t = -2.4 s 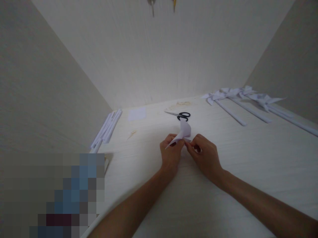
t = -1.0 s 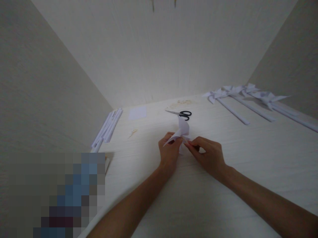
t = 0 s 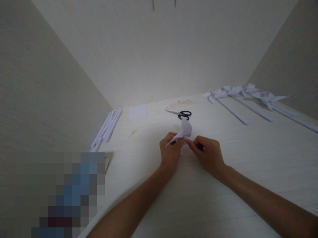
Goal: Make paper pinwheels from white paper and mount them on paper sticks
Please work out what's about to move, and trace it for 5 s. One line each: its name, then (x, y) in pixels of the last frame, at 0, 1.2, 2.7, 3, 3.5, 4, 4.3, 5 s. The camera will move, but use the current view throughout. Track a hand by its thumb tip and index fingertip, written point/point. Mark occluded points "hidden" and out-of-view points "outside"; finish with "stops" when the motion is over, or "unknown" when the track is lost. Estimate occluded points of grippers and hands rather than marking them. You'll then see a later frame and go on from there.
right hand: (187, 141)/(195, 150) (189, 138)/(194, 145) (193, 141)/(185, 140) (194, 138)/(190, 139) (194, 138)/(190, 139) (193, 140)/(188, 141) stops

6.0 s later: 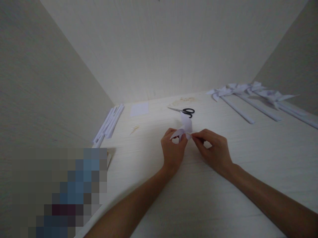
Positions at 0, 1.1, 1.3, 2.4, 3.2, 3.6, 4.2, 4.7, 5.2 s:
left hand: (184, 135)/(184, 138) (187, 137)/(189, 141) (188, 138)/(190, 142) (185, 135)/(187, 138) stops
right hand: (195, 138)/(192, 139) (199, 137)/(192, 139) (197, 139)/(192, 142) (190, 142)/(190, 141) (197, 136)/(191, 136) (198, 136)/(191, 139) (192, 143)/(190, 146) (191, 143)/(191, 147) (187, 141)/(191, 141)

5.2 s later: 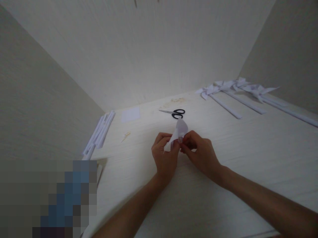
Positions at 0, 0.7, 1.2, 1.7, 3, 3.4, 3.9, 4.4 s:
left hand: (176, 139)/(179, 141) (174, 137)/(175, 139) (172, 137)/(172, 138) (174, 136)/(174, 137) (177, 136)/(180, 139) stops
right hand: (180, 144)/(184, 144) (185, 140)/(181, 141) (187, 138)/(183, 139) (186, 140)/(183, 141) (184, 142)/(185, 147) stops

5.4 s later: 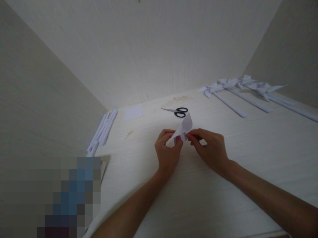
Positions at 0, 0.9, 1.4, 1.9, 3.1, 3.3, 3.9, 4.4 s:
right hand: (189, 136)/(187, 138) (189, 134)/(187, 137) (188, 134)/(187, 137) (188, 130)/(189, 135) (188, 132)/(188, 135) (188, 132)/(188, 135) (188, 133)/(188, 136) (187, 136)/(188, 142)

